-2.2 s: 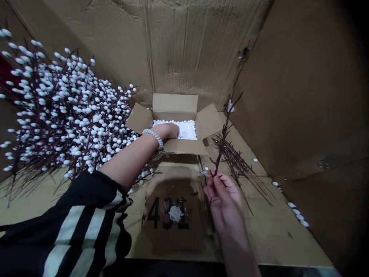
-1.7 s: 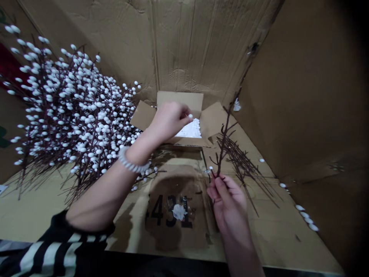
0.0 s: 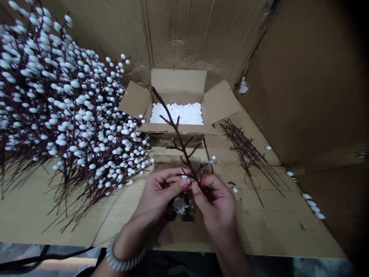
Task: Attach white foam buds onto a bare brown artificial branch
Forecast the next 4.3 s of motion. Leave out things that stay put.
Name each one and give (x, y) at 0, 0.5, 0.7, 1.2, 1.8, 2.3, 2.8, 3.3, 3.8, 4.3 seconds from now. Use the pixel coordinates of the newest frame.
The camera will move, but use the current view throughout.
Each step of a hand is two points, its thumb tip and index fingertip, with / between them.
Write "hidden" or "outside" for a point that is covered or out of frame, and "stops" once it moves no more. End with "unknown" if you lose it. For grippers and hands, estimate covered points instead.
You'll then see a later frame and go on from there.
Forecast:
brown artificial branch: (182, 145) (197, 139) (212, 135) (188, 145) (175, 151) (171, 152) (171, 153) (169, 155) (178, 150) (174, 151)
white foam bud: (187, 180) (191, 179) (195, 177) (197, 194) (193, 196) (193, 198) (193, 198) (192, 200) (193, 194) (189, 194)
left hand: (191, 181)/(190, 172) (189, 178)/(187, 171) (183, 174)/(182, 171) (182, 175)/(188, 172) (185, 179)/(190, 176) (186, 182)/(192, 183) (188, 182)/(193, 181) (189, 183)/(193, 179) (189, 182)/(188, 173) (187, 184)/(184, 179)
right hand: (189, 185)/(196, 192) (192, 182)/(194, 188) (199, 180)/(196, 182) (199, 181)/(190, 192) (195, 183)/(187, 196) (194, 184)/(188, 198) (195, 184)/(188, 198) (195, 185)/(190, 200) (196, 182)/(188, 195) (194, 182)/(185, 196)

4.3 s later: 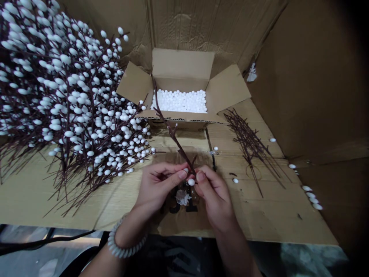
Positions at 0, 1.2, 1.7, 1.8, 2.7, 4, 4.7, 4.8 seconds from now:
brown artificial branch: (175, 139) (187, 137) (206, 154) (213, 153) (210, 145) (208, 155) (199, 156) (199, 156)
white foam bud: (191, 182) (190, 174) (197, 178) (201, 179) (196, 183) (201, 193) (195, 193) (194, 193)
white foam bud: (186, 170) (192, 161) hidden hidden hidden hidden hidden hidden
left hand: (189, 173)/(186, 167) (195, 179)/(188, 167) (200, 182)/(197, 173) (195, 162)/(192, 153) (185, 110)/(184, 106) (195, 174)/(205, 172) (188, 173)/(194, 165) (189, 173)/(193, 166)
right hand: (196, 170)/(186, 184) (196, 168)/(191, 181) (202, 170)/(197, 167) (206, 170)/(201, 167) (200, 173)/(193, 175) (206, 179)/(198, 182) (195, 180)/(192, 187) (195, 181)/(193, 189)

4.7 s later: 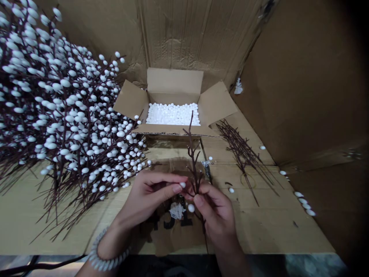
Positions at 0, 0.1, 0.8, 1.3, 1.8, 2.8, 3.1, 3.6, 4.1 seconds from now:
brown artificial branch: (194, 169) (194, 169) (202, 167) (204, 168) (206, 166) (198, 168) (204, 170) (201, 173) (199, 173)
white foam bud: (191, 208) (191, 208) (194, 201) (194, 200) (194, 199) (200, 200) (202, 200) (210, 205) (207, 207)
white foam bud: hidden hidden hidden hidden hidden hidden (196, 188) (200, 198) (198, 202)
white foam bud: (182, 185) (183, 186) (186, 188) (187, 188) (189, 190) (193, 185) (210, 185) (214, 187) (212, 190)
left hand: (184, 187)/(189, 180) (185, 187)/(189, 181) (190, 192)/(190, 187) (189, 192)/(191, 189) (194, 192)/(195, 189) (194, 193)/(191, 178) (182, 177)/(177, 171) (180, 173)/(177, 167) (187, 180)/(184, 170)
right hand: (191, 194)/(189, 202) (191, 195)/(190, 203) (194, 191)/(198, 202) (192, 190)/(197, 201) (194, 188)/(198, 200) (192, 189)/(201, 178) (203, 184)/(205, 174) (200, 181)/(198, 178) (195, 183)/(196, 185)

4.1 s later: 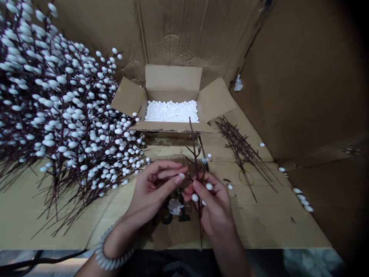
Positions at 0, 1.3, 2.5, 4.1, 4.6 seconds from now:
brown artificial branch: (197, 169) (200, 171) (199, 173) (206, 172) (201, 172)
white foam bud: (209, 186) (209, 197) (210, 199) (217, 196) (212, 194)
white foam bud: (182, 176) (186, 179) (186, 181) (193, 181) (188, 181)
left hand: (184, 176)/(181, 166) (190, 178)/(178, 176) (188, 179)/(179, 182) (181, 109)/(184, 105) (174, 119)/(172, 115)
right hand: (192, 179)/(194, 181) (191, 181)/(190, 189) (192, 183)/(192, 194) (197, 181)/(197, 191) (195, 182)/(192, 189)

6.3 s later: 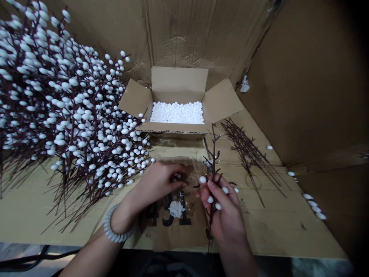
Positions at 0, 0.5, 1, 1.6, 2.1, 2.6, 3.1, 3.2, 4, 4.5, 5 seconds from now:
brown artificial branch: (213, 174) (211, 174) (209, 175) (201, 184) (201, 185) (198, 184) (192, 185) (192, 185) (193, 183) (192, 178) (200, 176)
white foam bud: (218, 206) (216, 206) (216, 207) (212, 212) hidden hidden hidden hidden hidden hidden hidden
white foam bud: (210, 199) (209, 201) (208, 202) (207, 211) (207, 212) hidden hidden hidden (195, 210) (198, 209) (200, 207)
white foam bud: (225, 190) (222, 189) (221, 191) (215, 195) (215, 198) (213, 200) (208, 202) (208, 202) (206, 199) (204, 184) (212, 185)
white foam bud: (203, 179) (200, 181) (199, 183) (191, 193) (189, 194) (187, 196) (183, 198) (183, 198) (183, 196) (182, 189) (206, 179)
white foam bud: (178, 173) (178, 172) (182, 176) (190, 184) (190, 186) (188, 189) (187, 190) (187, 190) hidden hidden hidden
left hand: (183, 181)/(188, 175) (170, 173)/(183, 170) (177, 172)/(182, 173) (190, 185)/(199, 181) (195, 189)/(197, 187) (193, 194)/(188, 191) (192, 196)/(186, 191) (192, 196)/(187, 192) (188, 193)/(185, 189) (188, 183)/(184, 179) (179, 172)/(177, 172)
right hand: (205, 179)/(208, 185) (202, 180)/(204, 185) (201, 181)/(203, 188) (193, 188)/(196, 197) (194, 189)/(196, 200) (192, 190)/(196, 204) (188, 191)/(193, 206) (188, 191)/(193, 206) (186, 191)/(189, 202) (189, 190)/(197, 178) (196, 184)/(198, 178)

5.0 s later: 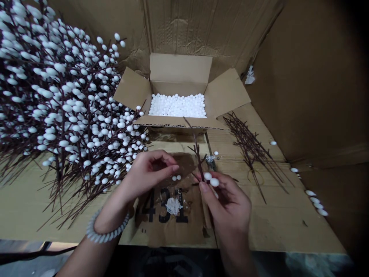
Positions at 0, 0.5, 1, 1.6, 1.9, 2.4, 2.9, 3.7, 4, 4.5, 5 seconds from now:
brown artificial branch: (202, 173) (211, 177) (201, 179) (198, 181) (197, 181) (196, 180) (195, 179) (197, 186) (194, 182) (210, 179) (207, 181)
white foam bud: (202, 206) (205, 204) (200, 211) (199, 211) (199, 211) (199, 212) (198, 209) (193, 213) (195, 210) (212, 211) (209, 213)
white foam bud: (214, 182) (221, 179) (214, 184) (213, 187) (212, 187) (212, 188) (211, 186) (207, 184) (211, 182) (217, 178) (214, 183)
white foam bud: (208, 176) (217, 178) (210, 184) (207, 186) (207, 186) (206, 187) (205, 185) (202, 183) hidden hidden hidden
white foam bud: (174, 178) (179, 168) (191, 177) (189, 180) (190, 182) (189, 183) (191, 183) (189, 179) (189, 176) (201, 192) (198, 194)
white foam bud: (179, 177) (179, 177) hidden hidden hidden hidden hidden hidden hidden (180, 177) (188, 173)
left hand: (180, 169)/(177, 168) (179, 172)/(179, 170) (196, 182)/(198, 176) (194, 187)/(197, 180) (192, 188)/(197, 183) (193, 189)/(195, 187) (194, 187)/(197, 187) (191, 185)/(195, 178) (193, 183)/(193, 177) (180, 179)/(185, 176) (191, 177)/(192, 170)
right hand: (197, 181)/(200, 176) (207, 178)/(207, 177) (197, 181)/(199, 187) (195, 183)/(195, 190) (194, 183)/(194, 193) (194, 184)/(194, 193) (193, 182)/(191, 189) (208, 178)/(206, 174) (178, 200)/(193, 169) (203, 174)/(204, 174) (199, 178)/(201, 180)

